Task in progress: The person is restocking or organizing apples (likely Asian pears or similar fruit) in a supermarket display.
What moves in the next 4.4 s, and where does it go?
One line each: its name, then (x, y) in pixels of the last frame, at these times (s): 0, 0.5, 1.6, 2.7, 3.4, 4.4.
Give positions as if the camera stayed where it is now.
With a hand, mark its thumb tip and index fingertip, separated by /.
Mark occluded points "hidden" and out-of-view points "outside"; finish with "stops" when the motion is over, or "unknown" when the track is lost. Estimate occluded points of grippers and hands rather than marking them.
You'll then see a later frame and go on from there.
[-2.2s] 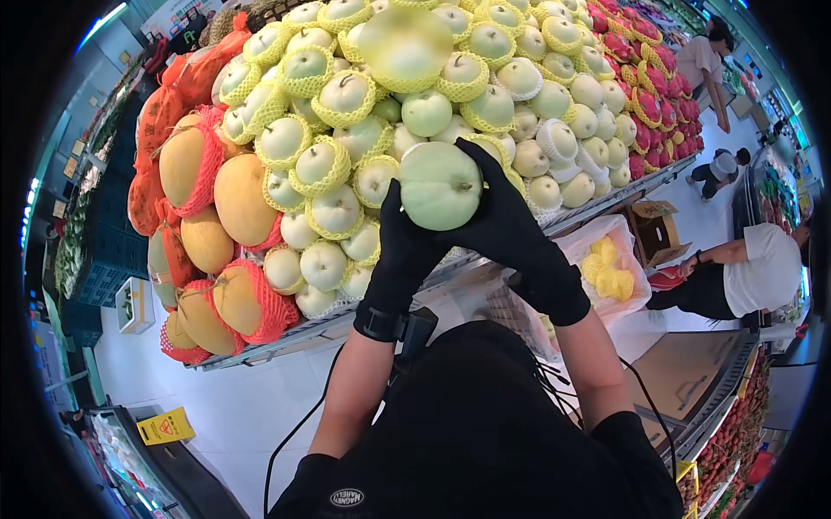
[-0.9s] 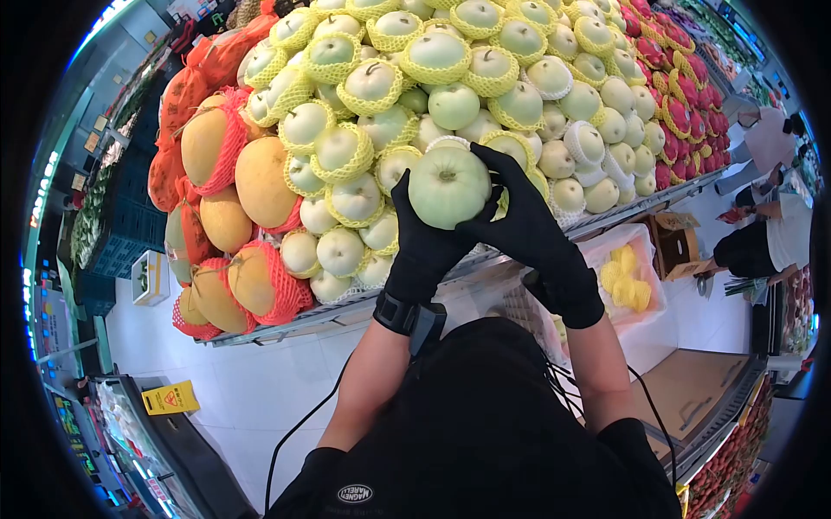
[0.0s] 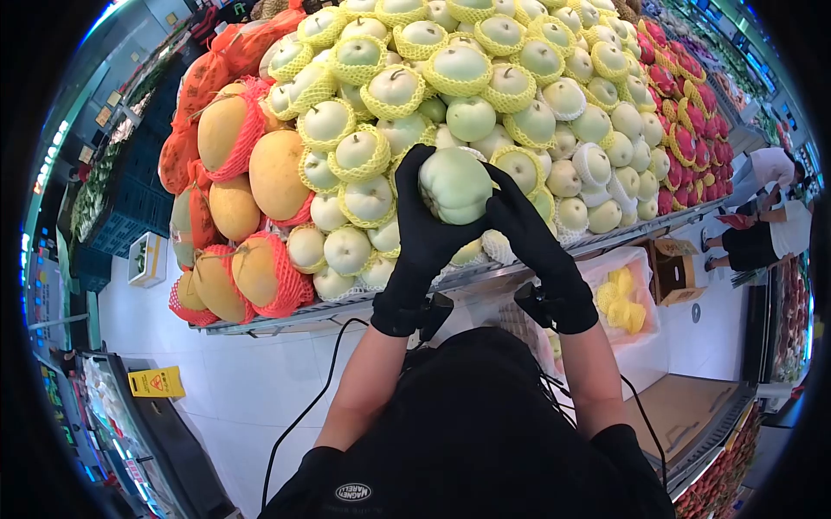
large pale green melon: (456, 186) (463, 188) (388, 198) (329, 212) (371, 172) (399, 225)
left hand: (493, 219)/(432, 152) (475, 229)/(429, 155) (409, 228)/(371, 171) (351, 240)/(324, 193) (324, 172)/(371, 151) (387, 227)/(417, 208)
right hand: (484, 203)/(479, 171) (476, 201)/(472, 158) (381, 241)/(393, 163) (322, 257)/(342, 170) (374, 204)/(384, 132) (471, 228)/(474, 253)

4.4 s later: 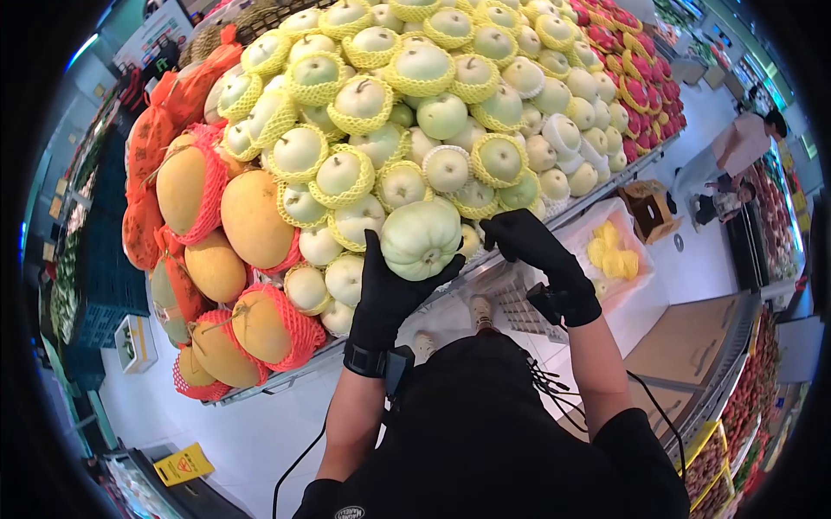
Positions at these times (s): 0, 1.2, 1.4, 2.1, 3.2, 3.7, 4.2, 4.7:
large pale green melon: (421, 239) (539, 222) (538, 221) (531, 223) (437, 232) (408, 223) (394, 188) (387, 195)
yellow foam net sleeve: hidden (629, 262) (629, 260) (643, 247) (556, 166) (462, 174) (426, 157) (412, 158)
left hand: (414, 244)/(429, 217) (544, 237)/(548, 206) (541, 236)/(544, 201) (540, 234)/(534, 206) (459, 257)/(444, 216) (407, 253)/(401, 208) (395, 210)/(388, 179) (366, 222)/(377, 190)
right hand: (482, 223)/(489, 246) (603, 274)/(604, 278) (618, 272)/(618, 273) (644, 256)/(644, 257) (569, 174)/(569, 150) (488, 160)/(489, 149) (447, 141)/(438, 124) (429, 162)/(417, 138)

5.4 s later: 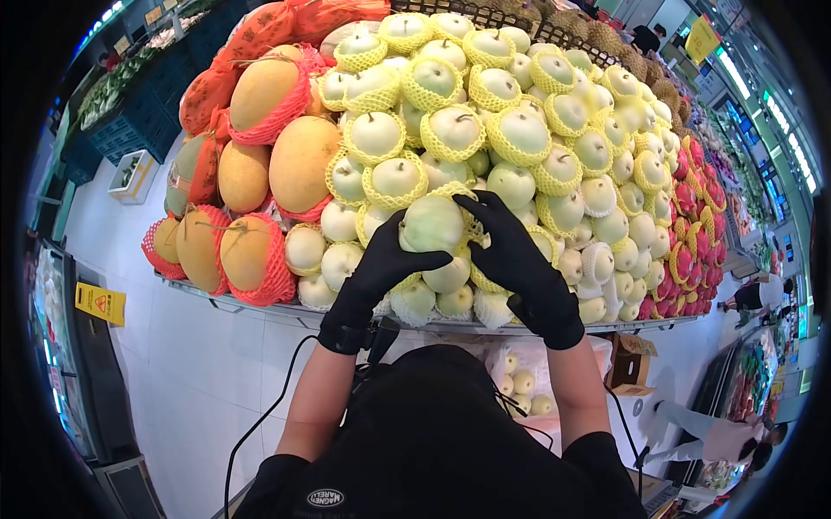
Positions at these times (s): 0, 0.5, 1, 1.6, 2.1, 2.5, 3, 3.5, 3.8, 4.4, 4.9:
large pale green melon: (432, 228) (452, 226) (486, 212) (484, 210) (479, 210) (461, 211) (445, 208) (452, 210) (453, 206) (464, 212) (481, 205)
yellow foam net sleeve: (460, 210) (448, 191) (447, 214) (470, 185) (460, 193) (464, 205) (449, 205) (454, 207) (446, 196) (458, 197) (465, 194)
left hand: (446, 258)/(433, 214) (455, 235)/(438, 207) (434, 232)/(441, 195) (446, 236)/(463, 196) (458, 222)/(441, 183) (455, 227)/(452, 200) (428, 215)/(444, 198) (461, 230)/(440, 192) (473, 237)/(428, 183) (455, 216)/(438, 194) (457, 225)/(438, 198)
right hand: (468, 243)/(459, 196) (445, 266)/(463, 192) (476, 236)/(496, 190) (457, 236)/(504, 179) (459, 246)/(502, 179) (465, 239)/(488, 178) (480, 211)/(486, 187) (488, 208)/(489, 187) (478, 216)/(487, 182) (466, 226)/(481, 192) (478, 207)/(490, 189)

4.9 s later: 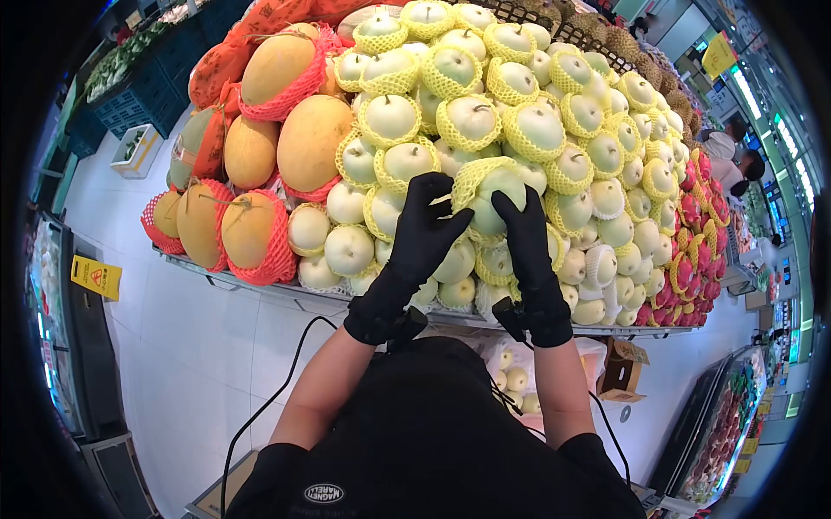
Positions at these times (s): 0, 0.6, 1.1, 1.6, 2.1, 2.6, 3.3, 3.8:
large pale green melon: (495, 196) (495, 200) (478, 207) (470, 212) (461, 211) (455, 211) (423, 214) (399, 227)
yellow foam net sleeve: (480, 183) (483, 184) (474, 201) (474, 211) (461, 211) (454, 211) (425, 214) (399, 233)
left hand: (470, 214)/(453, 185) (453, 212)/(452, 180) (459, 215)/(463, 194) (461, 226)/(460, 188) (467, 229)/(446, 185) (440, 209)/(428, 177) (399, 202)/(424, 182) (403, 279)/(380, 189)
right hand: (493, 197)/(504, 181) (520, 200)/(505, 180) (496, 210)/(502, 180) (517, 194)/(518, 181) (502, 210)/(507, 184) (492, 205)/(485, 190) (413, 241)/(456, 177) (417, 262)/(449, 207)

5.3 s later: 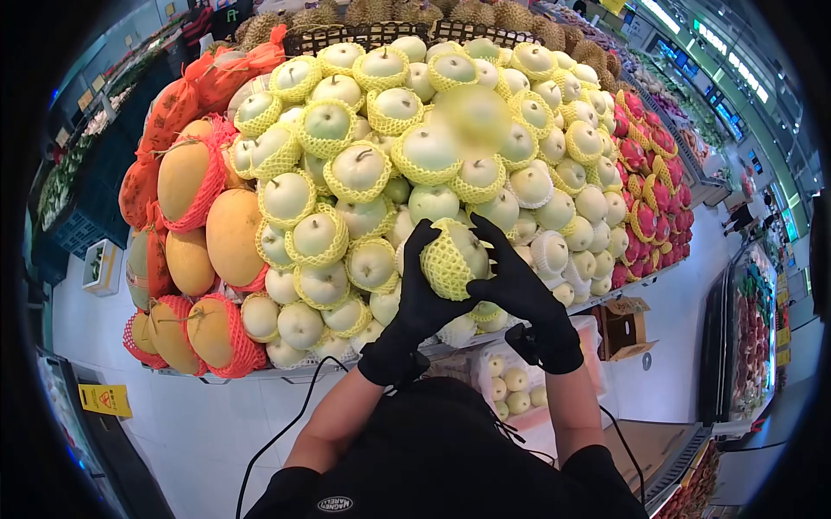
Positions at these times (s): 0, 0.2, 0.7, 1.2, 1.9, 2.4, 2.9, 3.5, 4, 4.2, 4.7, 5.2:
large pale green melon: (454, 259) (475, 256) (495, 212) (398, 232) stops
yellow foam net sleeve: (449, 262) (471, 257) (489, 213) (394, 234) (386, 236) (397, 236) stops
left hand: (482, 298)/(437, 235) (502, 291)/(464, 234) (433, 269)/(416, 244) (339, 263)/(289, 235) (382, 278)/(359, 249) (402, 265)/(372, 231) (398, 262)/(365, 226) (388, 290)/(360, 251) (370, 327)/(350, 292) (367, 339)/(349, 308) (401, 362)/(398, 336) (461, 386)/(466, 376)
right hand: (460, 289)/(475, 220) (466, 282)/(484, 207) (483, 242)/(502, 178) (403, 265)/(387, 199) (390, 270)/(392, 204) (410, 265)/(422, 215) (414, 264)/(425, 216) (458, 296)/(458, 285) (466, 320)/(481, 298) (463, 315)/(478, 292) (491, 375)/(491, 381) (507, 412)/(510, 411)

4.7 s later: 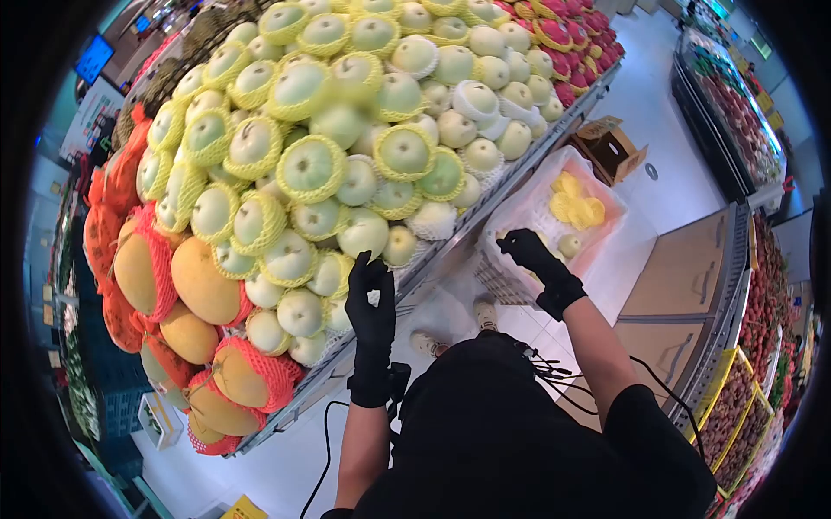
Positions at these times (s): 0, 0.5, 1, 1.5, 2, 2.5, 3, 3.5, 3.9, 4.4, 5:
small pale green melon: (569, 245) (569, 245) (569, 245) (568, 244) (571, 231) (575, 191) (557, 198) (530, 197) (518, 195) (511, 191) (495, 205)
left hand: (389, 276)/(368, 253) (471, 268)/(469, 256) (479, 254)/(483, 266) (476, 251)/(480, 259) (491, 244)/(495, 249) (522, 224)/(515, 214) (571, 222)/(540, 175) (552, 222)/(507, 180) (551, 219)/(497, 182) (540, 211)/(500, 176) (519, 221)/(477, 198)
right hand: (499, 244)/(504, 251) (546, 276)/(548, 274) (570, 247)/(577, 238) (564, 250)/(577, 240) (566, 240)/(579, 225) (569, 203)/(582, 178) (567, 219)/(565, 167) (544, 219)/(536, 166) (534, 189)/(513, 181) (531, 176)/(502, 192) (525, 202)/(499, 175)

